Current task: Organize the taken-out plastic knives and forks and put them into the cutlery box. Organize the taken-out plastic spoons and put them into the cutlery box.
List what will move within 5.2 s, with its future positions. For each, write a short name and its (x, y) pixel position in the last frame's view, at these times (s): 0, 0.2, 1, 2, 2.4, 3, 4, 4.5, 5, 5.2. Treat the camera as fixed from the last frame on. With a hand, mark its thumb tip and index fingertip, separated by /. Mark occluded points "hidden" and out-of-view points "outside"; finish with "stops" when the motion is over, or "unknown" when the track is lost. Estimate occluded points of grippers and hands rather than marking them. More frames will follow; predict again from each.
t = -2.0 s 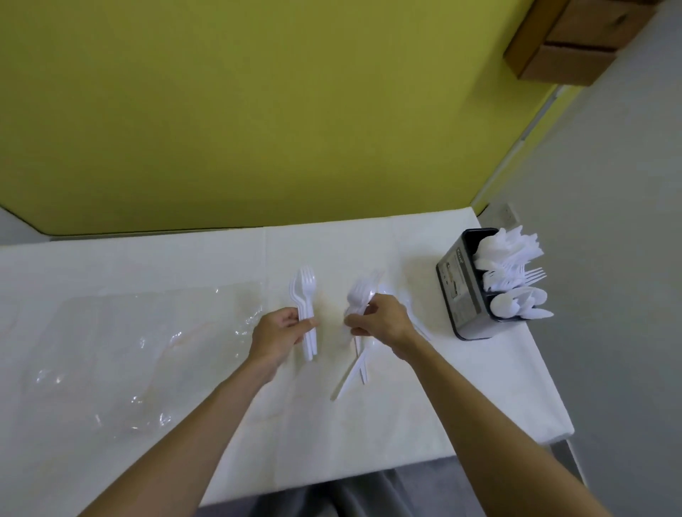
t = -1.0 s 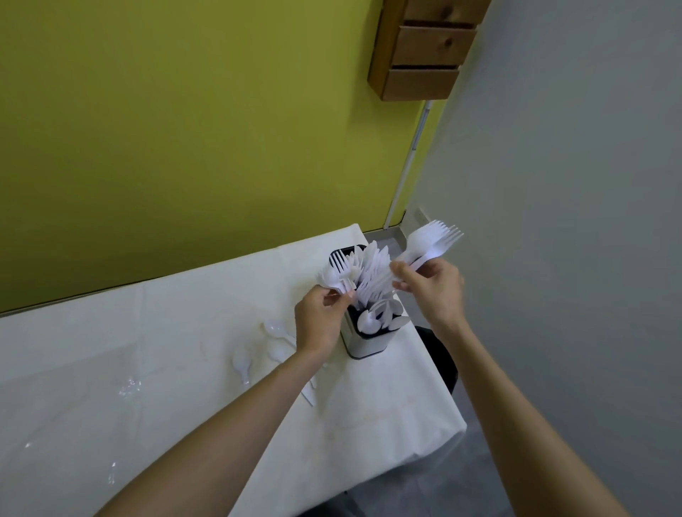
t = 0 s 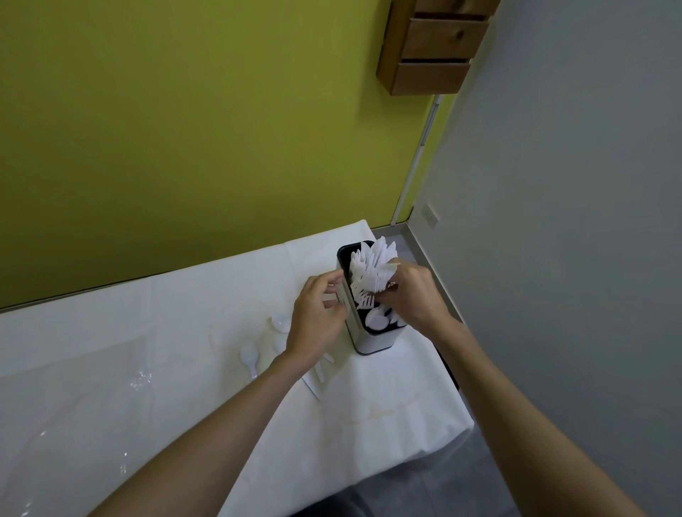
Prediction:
white plastic spoon: (253, 366) (253, 366) (253, 366) (253, 366) (237, 374) (243, 373) (238, 366) (256, 336) (350, 289) (365, 305)
bunch of white plastic spoons: (297, 348) (297, 348) (297, 348) (297, 348) (288, 334) (300, 339) (298, 345) (317, 337) (435, 284) (419, 299)
left hand: (337, 303)/(342, 272) (365, 293)/(359, 268) (365, 286)/(361, 289) (261, 395)/(240, 400) (245, 392)/(233, 399) (249, 390)/(234, 401) (241, 373)/(240, 374) (265, 346)/(262, 349) (360, 300)/(357, 299) (373, 314)/(371, 306)
right hand: (379, 294)/(383, 286) (375, 294)/(379, 284) (381, 281)/(384, 273) (294, 368)/(297, 357) (301, 360)/(302, 356) (308, 351)/(314, 347) (290, 355)/(303, 355) (309, 353)/(317, 360) (416, 292)/(417, 288) (403, 310)/(404, 310)

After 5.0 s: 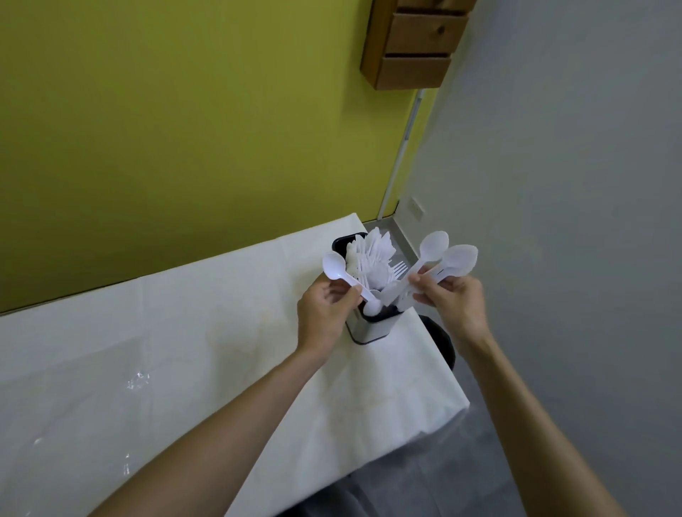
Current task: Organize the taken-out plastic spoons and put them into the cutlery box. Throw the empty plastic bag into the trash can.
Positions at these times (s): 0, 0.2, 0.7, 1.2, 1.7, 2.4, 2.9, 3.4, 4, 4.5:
white plastic spoon: (348, 278) (364, 293) (376, 307) (374, 308) hidden hidden hidden hidden hidden hidden
bunch of white plastic spoons: (430, 270) (415, 286) (403, 297) (400, 299) (399, 299) hidden hidden hidden hidden hidden
metal cutlery box with black rim: (367, 294) (367, 294) (367, 294) (367, 294) (367, 294) (308, 281) (218, 282) stops
clear plastic bag: (70, 432) (70, 432) (70, 432) (70, 432) (70, 432) (70, 432) (70, 432) (70, 432) (122, 419) (122, 424)
left hand: (359, 289)/(356, 288) (372, 302)/(370, 294) (370, 320)/(370, 301) (363, 319)/(365, 308) (336, 300)/(343, 296) (261, 249)/(258, 253) (150, 281)/(160, 278) (169, 335)/(125, 334) (214, 391)/(215, 407) (100, 450)/(58, 449)
right hand: (413, 279)/(414, 275) (400, 296)/(402, 297) (390, 306)/(394, 285) (394, 296)/(399, 277) (422, 330)/(434, 295) (326, 307)/(350, 270) (255, 285)/(244, 254) (247, 301)/(280, 264) (282, 356)/(265, 353) (122, 446)/(135, 402)

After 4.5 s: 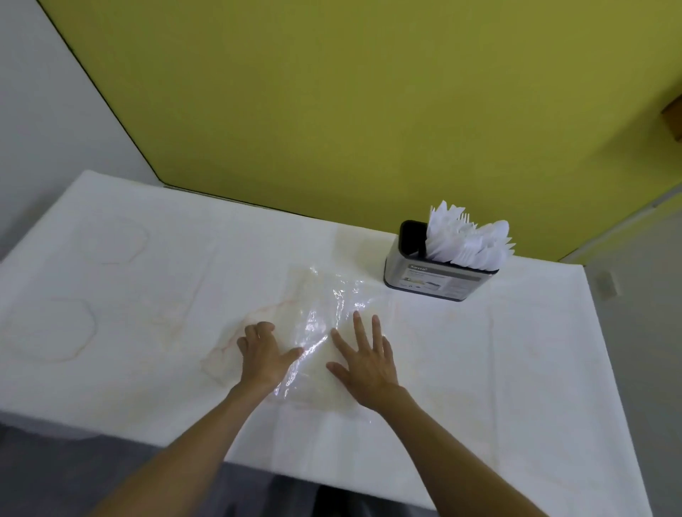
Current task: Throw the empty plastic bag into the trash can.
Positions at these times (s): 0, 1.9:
clear plastic bag: (318, 339) (591, 434)
left hand: (300, 349)/(273, 329) (585, 420)/(565, 407)
right hand: (326, 360)/(334, 328) (626, 473)/(627, 467)

